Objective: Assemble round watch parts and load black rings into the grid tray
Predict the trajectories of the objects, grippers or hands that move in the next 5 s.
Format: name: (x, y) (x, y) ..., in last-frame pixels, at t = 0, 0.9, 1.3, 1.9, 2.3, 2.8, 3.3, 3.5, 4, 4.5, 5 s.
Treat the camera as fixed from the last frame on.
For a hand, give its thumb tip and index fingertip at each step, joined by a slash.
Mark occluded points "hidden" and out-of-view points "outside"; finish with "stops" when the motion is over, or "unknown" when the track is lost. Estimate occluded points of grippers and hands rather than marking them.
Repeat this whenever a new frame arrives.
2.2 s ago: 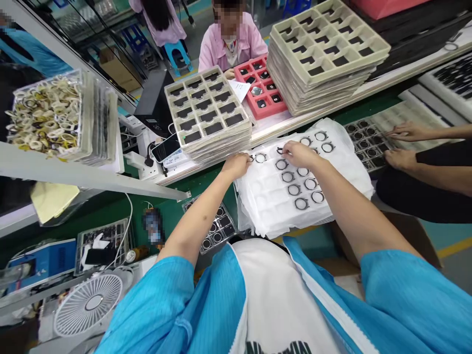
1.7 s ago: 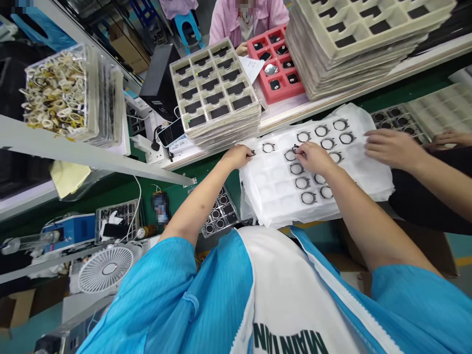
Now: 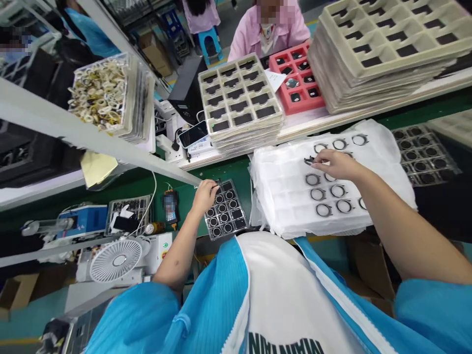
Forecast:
clear plastic grid tray: (238, 93) (238, 93) (238, 93) (238, 93) (238, 93) (235, 95) (234, 95) (237, 94) (166, 86) (218, 211) (220, 211)
black watch rings: (217, 187) (225, 218) (239, 216) hidden hidden hidden hidden hidden hidden hidden hidden
black watch rings: (310, 161) (229, 189) (243, 215) hidden hidden hidden hidden hidden hidden hidden hidden
left hand: (219, 186)/(220, 187) (227, 221)/(230, 220) (238, 220)/(242, 218) (228, 202)/(229, 200) (267, 122)/(264, 120) (264, 114)/(262, 121) (252, 98)/(250, 108) (250, 93)/(249, 104) (227, 183)/(229, 181) (235, 231)/(235, 231) (239, 232)/(239, 232)
right hand: (307, 166)/(313, 167) (229, 190)/(231, 192) (241, 217)/(242, 219) (237, 231)/(235, 228) (268, 156)/(274, 138) (260, 142)/(276, 114) (258, 141)/(270, 113) (257, 142)/(271, 113) (292, 157)/(293, 147) (345, 192)/(342, 194) (338, 209)/(334, 211)

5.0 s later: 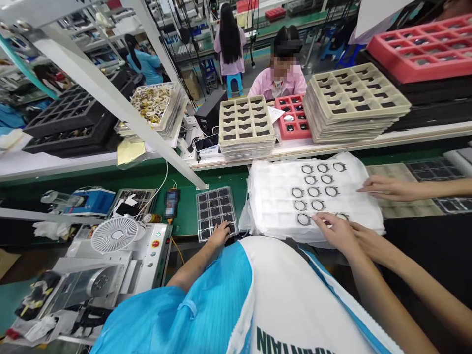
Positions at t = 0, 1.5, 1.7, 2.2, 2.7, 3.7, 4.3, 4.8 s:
black watch rings: (304, 219) (303, 203) (303, 201) (301, 200) (299, 190) (218, 204) (206, 198) (208, 205)
black watch rings: hidden (322, 216) (321, 218) (314, 202) (315, 202) (318, 192) (221, 195) (228, 197)
left hand: (229, 237)/(230, 237) (303, 208)/(299, 209) (302, 207)/(298, 208) (298, 203)/(294, 203) (298, 194)/(296, 194) (220, 207)/(218, 211) (207, 200)/(207, 201) (208, 209)/(210, 211)
right hand: (315, 217)/(314, 221) (325, 224)/(322, 223) (325, 223)/(322, 224) (317, 207)/(313, 208) (318, 207)/(316, 208) (318, 194)/(319, 196) (221, 197)/(223, 199) (225, 198)/(227, 200)

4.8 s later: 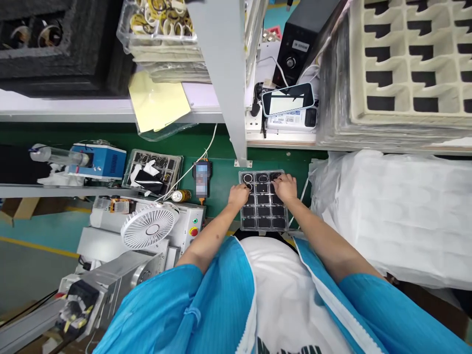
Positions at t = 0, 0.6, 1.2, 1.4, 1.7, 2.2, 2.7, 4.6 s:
white tissue-covered tray: (413, 214) (413, 214) (413, 214) (413, 214) (421, 212) outside (453, 207) (386, 274)
black watch rings: (248, 187) (261, 188) hidden hidden hidden hidden hidden hidden
left hand: (249, 192)/(248, 193) (261, 193)/(261, 194) (258, 178)/(259, 179) (288, 187)/(287, 184) (354, 252)/(349, 238) (461, 259)/(434, 251) (466, 264)/(432, 254) (347, 274)/(339, 253)
right hand: (272, 181)/(272, 183) (275, 192)/(272, 190) (289, 238)/(284, 235) (360, 258)/(348, 251) (445, 264)/(422, 265) (450, 278)/(427, 272) (398, 251)/(385, 245) outside

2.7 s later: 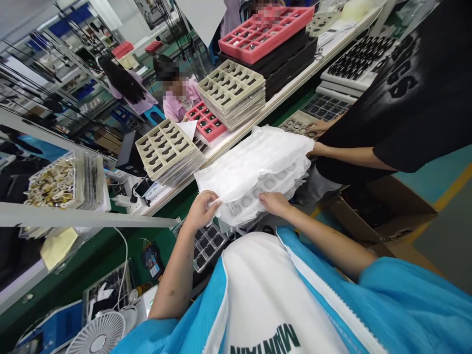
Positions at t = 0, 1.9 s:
white tissue-covered tray: (252, 165) (272, 216)
left hand: (220, 200)/(216, 205) (229, 242)/(232, 232)
right hand: (261, 201)/(260, 202) (318, 260)/(303, 257)

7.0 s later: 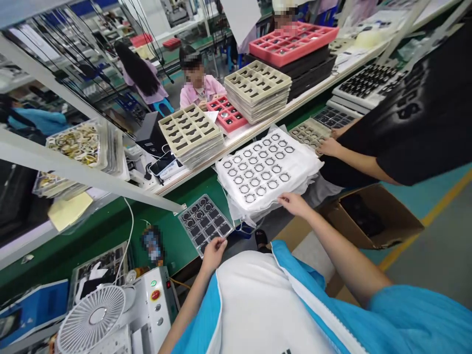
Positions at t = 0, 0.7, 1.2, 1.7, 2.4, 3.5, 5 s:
black watch rings: (250, 198) (250, 202) (245, 191) (247, 192) (199, 233) hidden hidden
black watch rings: (261, 191) (260, 194) (255, 183) (259, 182) (208, 226) hidden hidden
black watch rings: hidden hidden (239, 181) (239, 181) (239, 181) (239, 181) (209, 232)
black watch rings: hidden hidden (249, 175) (249, 175) (249, 175) (250, 177) (218, 217)
left hand: (226, 240)/(227, 241) (253, 206)/(251, 205) (247, 193)/(246, 194) (248, 195)/(247, 197) (199, 236)/(201, 237) (241, 187)/(240, 185) (211, 236)/(212, 238)
right hand: (279, 199)/(276, 200) (266, 197)/(265, 197) (256, 187)/(256, 188) (261, 185)/(262, 185) (208, 227)/(209, 229) (254, 180)/(251, 179) (218, 218)/(220, 220)

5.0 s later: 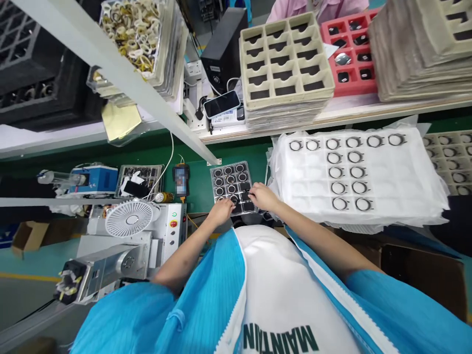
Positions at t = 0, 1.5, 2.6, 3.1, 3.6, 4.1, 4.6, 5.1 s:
beige grid tray: (285, 59) (285, 59) (285, 59) (285, 59) (285, 59) (282, 62) (281, 62) (292, 46)
black watch ring: (296, 146) (295, 147) (245, 208) hidden hidden hidden hidden hidden
left hand: (233, 206)/(233, 207) (223, 223)/(224, 222) (224, 211)/(225, 213) (303, 95)/(304, 86) (304, 91)/(296, 97) (307, 89)/(298, 98) (308, 88)/(299, 96) (320, 57)/(311, 66)
right hand: (249, 195)/(249, 196) (296, 152)/(296, 153) (245, 211)/(245, 213) (273, 230)/(266, 234) (295, 128)/(317, 93) (285, 130)/(314, 96) (320, 92)/(316, 94) (319, 95)/(320, 96)

